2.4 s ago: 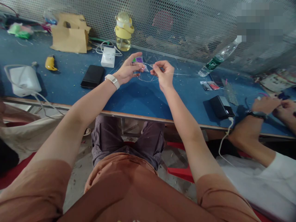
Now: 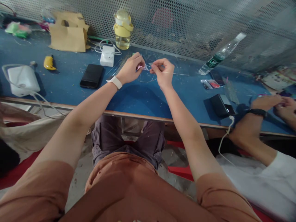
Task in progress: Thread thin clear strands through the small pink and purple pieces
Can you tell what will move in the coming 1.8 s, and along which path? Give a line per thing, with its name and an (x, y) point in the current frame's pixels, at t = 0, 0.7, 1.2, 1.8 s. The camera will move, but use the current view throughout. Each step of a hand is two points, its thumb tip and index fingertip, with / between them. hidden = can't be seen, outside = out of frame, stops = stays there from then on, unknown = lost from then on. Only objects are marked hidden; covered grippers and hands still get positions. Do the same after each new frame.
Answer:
right hand: (151, 64)/(149, 62) (151, 66)/(149, 64) (152, 64)/(151, 64) (153, 58)/(151, 59)

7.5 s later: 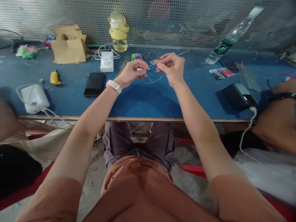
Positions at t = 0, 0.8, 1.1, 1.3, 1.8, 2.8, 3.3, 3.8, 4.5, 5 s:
right hand: (155, 63)/(154, 59) (159, 60)/(152, 59) (160, 58)/(152, 58) (159, 59)/(152, 57) (159, 58)/(151, 58) (161, 57)/(152, 54) (160, 58)/(153, 55) (161, 56)/(152, 55) (162, 57)/(155, 57) (158, 59)/(152, 59)

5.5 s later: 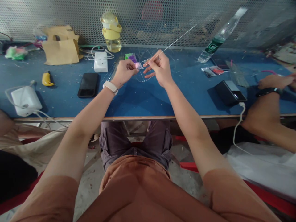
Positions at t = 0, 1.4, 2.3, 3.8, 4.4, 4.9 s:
left hand: (142, 70)/(135, 70) (139, 70)/(137, 74) (139, 70)/(135, 72) (143, 61)/(137, 67) (144, 68)/(137, 71) (144, 69)/(140, 70)
right hand: (150, 60)/(145, 59) (147, 62)/(142, 61) (144, 64)/(141, 62) (150, 60)/(147, 60) (147, 61)/(148, 64) (153, 59)/(149, 58)

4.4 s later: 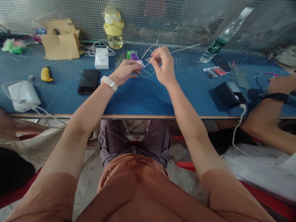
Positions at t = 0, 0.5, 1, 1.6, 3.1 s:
right hand: (150, 58)/(150, 62) (156, 57)/(151, 56) (153, 58)/(150, 59) (149, 61)/(147, 61) (147, 61)/(145, 63)

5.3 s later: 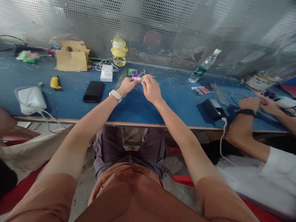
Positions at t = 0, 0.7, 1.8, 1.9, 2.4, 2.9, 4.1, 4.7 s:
right hand: (141, 82)/(139, 83) (142, 82)/(140, 83) (149, 79)/(149, 80) (149, 78)/(149, 80) (149, 78)/(149, 80) (149, 78)/(148, 80) (136, 83)/(137, 87) (144, 77)/(145, 82)

